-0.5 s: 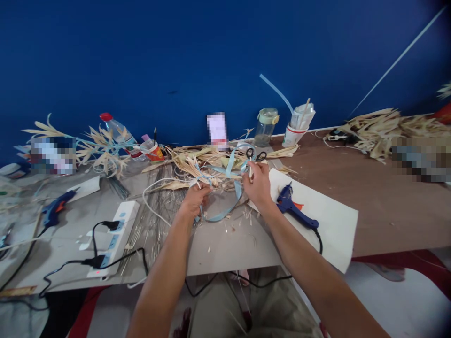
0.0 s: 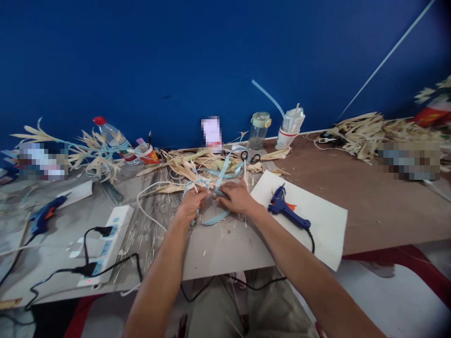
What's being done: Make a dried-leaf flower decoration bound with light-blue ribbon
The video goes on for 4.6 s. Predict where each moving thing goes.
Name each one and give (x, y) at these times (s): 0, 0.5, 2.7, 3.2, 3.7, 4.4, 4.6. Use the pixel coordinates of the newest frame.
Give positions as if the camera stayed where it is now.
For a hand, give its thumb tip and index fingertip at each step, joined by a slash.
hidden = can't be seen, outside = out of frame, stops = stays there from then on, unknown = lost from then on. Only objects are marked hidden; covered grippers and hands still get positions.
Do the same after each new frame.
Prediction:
right hand: (218, 198)/(218, 192) (237, 177)/(232, 171) (255, 168)/(252, 161) (267, 177)/(261, 174) (255, 184)/(250, 185) (246, 182)/(244, 175) (244, 185)/(238, 181)

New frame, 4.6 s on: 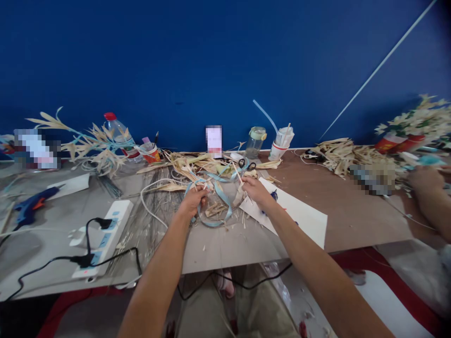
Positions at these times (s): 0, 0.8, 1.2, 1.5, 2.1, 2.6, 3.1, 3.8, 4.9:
right hand: (243, 187)/(237, 184) (243, 189)/(241, 192) (235, 169)/(231, 168) (216, 166)/(211, 162) (210, 170)/(209, 170) (213, 167)/(211, 166) (217, 188)/(220, 187) (220, 187)/(219, 189) (240, 153)/(242, 153)

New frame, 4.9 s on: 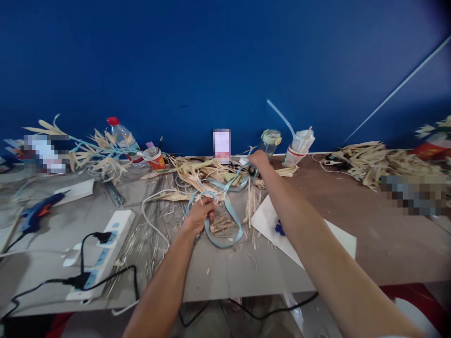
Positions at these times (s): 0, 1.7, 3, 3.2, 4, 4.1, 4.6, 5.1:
right hand: (251, 158)/(252, 158) (248, 157)/(251, 153) (225, 202)/(229, 208) (227, 200)/(229, 207) (227, 203)/(228, 211) stops

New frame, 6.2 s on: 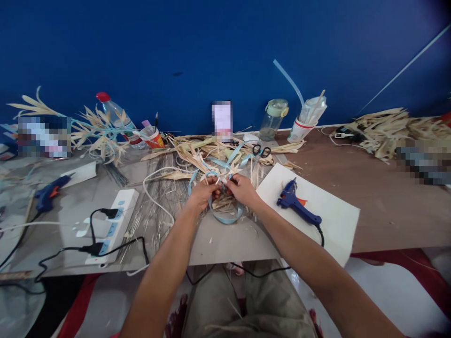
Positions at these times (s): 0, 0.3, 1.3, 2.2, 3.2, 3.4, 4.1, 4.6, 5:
left hand: (227, 184)/(220, 183) (227, 182)/(221, 183) (227, 184)/(223, 182) (225, 184)/(222, 182) (223, 180)/(220, 183) (220, 178)/(217, 183) (216, 178)/(211, 181) (218, 181)/(213, 181) (219, 182)/(214, 182)
right hand: (225, 180)/(228, 186) (225, 180)/(229, 186) (228, 179)/(231, 183) (229, 179)/(233, 184) (228, 175)/(230, 182) (231, 172)/(231, 176) (290, 188)/(285, 186) (294, 210)/(298, 195) (295, 208)/(297, 198)

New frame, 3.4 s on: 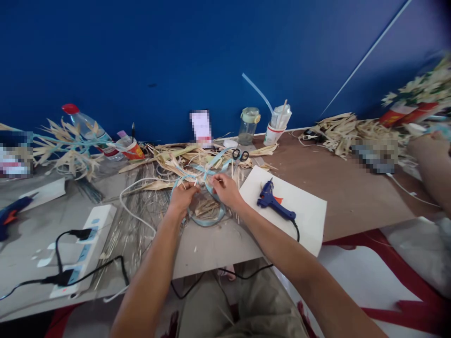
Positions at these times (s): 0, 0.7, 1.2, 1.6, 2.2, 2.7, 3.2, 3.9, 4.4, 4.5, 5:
blue hot glue gun: (271, 200) (271, 200) (271, 200) (270, 198) (269, 198) (271, 197) (288, 180) (232, 185) (227, 193) stops
right hand: (211, 179)/(211, 183) (264, 190)/(261, 187) (272, 209)/(275, 195) (273, 208)/(274, 197) (271, 205)/(269, 195) (273, 206)/(272, 198) (280, 191)/(275, 184) (229, 195)/(223, 192) (221, 201)/(219, 200) stops

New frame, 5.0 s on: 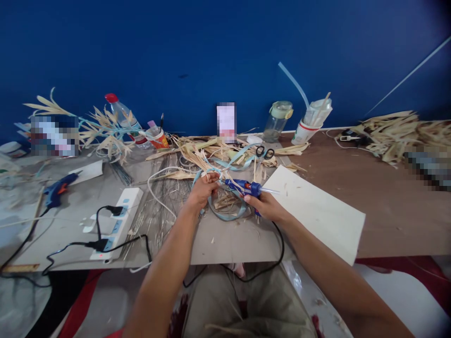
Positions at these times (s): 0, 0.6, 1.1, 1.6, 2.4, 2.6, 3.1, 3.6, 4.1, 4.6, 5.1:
blue hot glue gun: (247, 189) (247, 189) (247, 189) (247, 188) (248, 189) (248, 190) (248, 191) (249, 190) (280, 193) (300, 203) (300, 203)
right hand: (243, 196)/(239, 197) (243, 196)/(240, 197) (243, 196)/(240, 197) (243, 196)/(239, 196) (244, 197)/(241, 197) (244, 197)/(242, 199) (245, 197)/(243, 200) (246, 198)/(243, 199) (275, 203)/(280, 198) (299, 189)/(293, 182) (236, 188)/(234, 187)

